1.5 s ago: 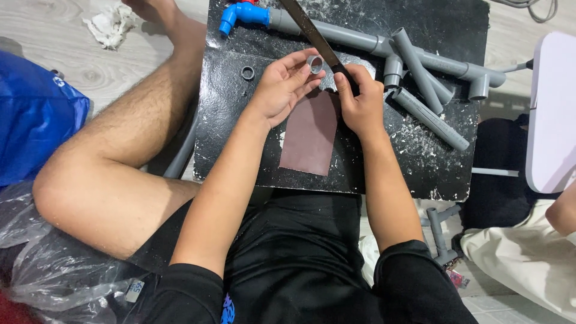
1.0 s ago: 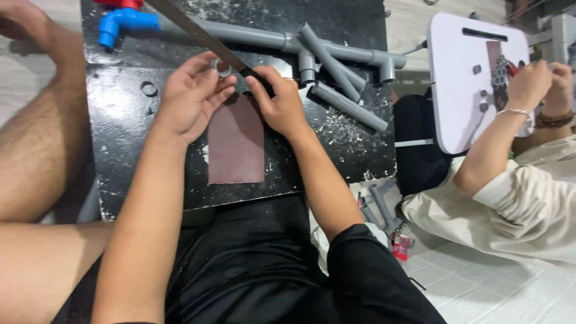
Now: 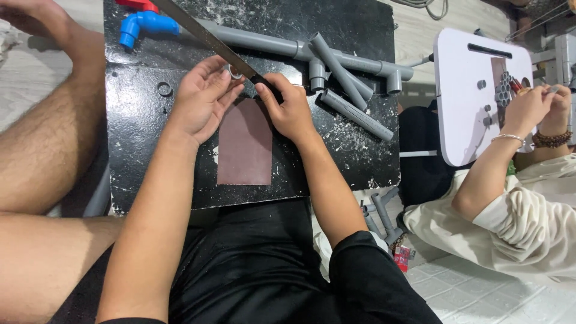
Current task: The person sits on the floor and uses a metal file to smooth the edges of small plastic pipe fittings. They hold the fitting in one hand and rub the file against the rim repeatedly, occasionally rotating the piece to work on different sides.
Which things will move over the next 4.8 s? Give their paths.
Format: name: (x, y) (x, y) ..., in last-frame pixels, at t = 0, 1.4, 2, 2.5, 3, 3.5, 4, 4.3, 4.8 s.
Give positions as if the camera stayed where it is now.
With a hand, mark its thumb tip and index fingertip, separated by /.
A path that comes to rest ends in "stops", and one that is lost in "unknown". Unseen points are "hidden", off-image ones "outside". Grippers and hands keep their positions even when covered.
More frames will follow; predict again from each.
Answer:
small gray PVC ring: (234, 70) (235, 69) (235, 68) (227, 64) (229, 65) (219, 61) (223, 62) (225, 65) (209, 56)
long flat metal file blade: (209, 40) (213, 39) (212, 37) (210, 36) (211, 34) (198, 29) (197, 28) (192, 23) (194, 28)
left hand: (227, 75)/(225, 62) (230, 78)/(229, 59) (231, 77)/(228, 59) (223, 70)/(222, 56) (227, 73)/(225, 57) (217, 70)/(214, 53) (218, 70)/(216, 56) (219, 71)/(216, 56) (204, 62)/(203, 47)

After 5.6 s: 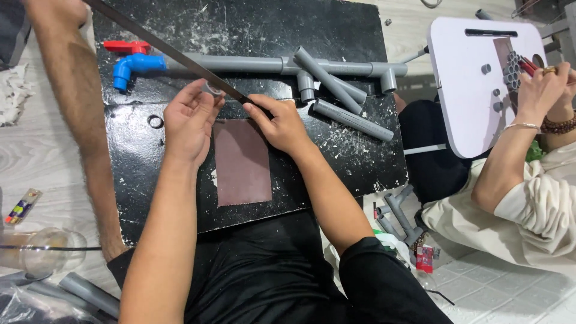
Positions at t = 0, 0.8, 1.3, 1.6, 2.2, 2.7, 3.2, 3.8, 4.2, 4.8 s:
small gray PVC ring: (212, 88) (195, 80) (208, 84) (206, 83) (206, 85) (206, 86) (208, 85) (213, 84) stops
long flat metal file blade: (175, 55) (178, 62) (180, 69) (176, 71) (177, 62) (177, 59) (179, 57) (203, 65) stops
left hand: (207, 95)/(205, 83) (189, 88)/(190, 75) (201, 90)/(200, 76) (202, 91)/(198, 77) (200, 90)/(201, 77) (200, 90)/(203, 74) (203, 92)/(202, 80) (210, 94)/(207, 76) stops
right hand: (245, 105)/(242, 99) (248, 107)/(245, 106) (256, 102)/(247, 104) (253, 105)/(244, 107) (255, 101)/(253, 121) (255, 103)/(257, 121) stops

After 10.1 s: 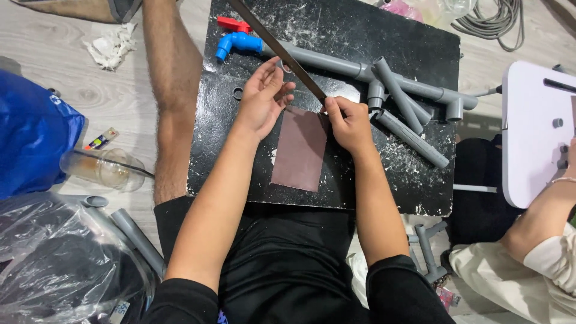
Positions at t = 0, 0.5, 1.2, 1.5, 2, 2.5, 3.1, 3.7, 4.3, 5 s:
left hand: (281, 73)/(280, 58) (285, 75)/(285, 61) (290, 76)/(290, 64) (290, 76)/(290, 63) (290, 76)/(289, 64) (289, 76)/(289, 63) (289, 76)/(290, 64) (287, 73)/(289, 63) (290, 75)/(289, 65) (293, 76)/(290, 64)

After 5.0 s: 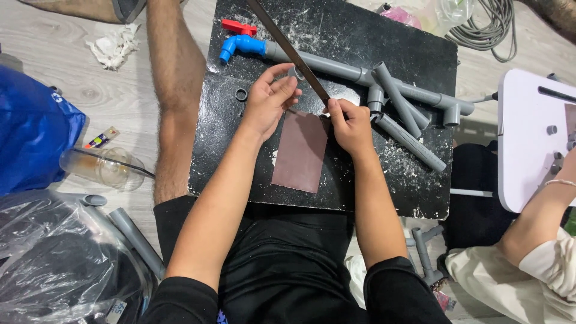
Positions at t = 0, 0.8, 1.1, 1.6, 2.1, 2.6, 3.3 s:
small gray PVC ring: (295, 72) (298, 73) (296, 73) (293, 72) (303, 82) (292, 70) (295, 77)
left hand: (295, 79)/(292, 67) (294, 79)/(293, 68) (291, 76)/(292, 68) (284, 71)/(292, 69) (304, 87)/(299, 75) (291, 80)/(288, 62) (295, 85)/(293, 69)

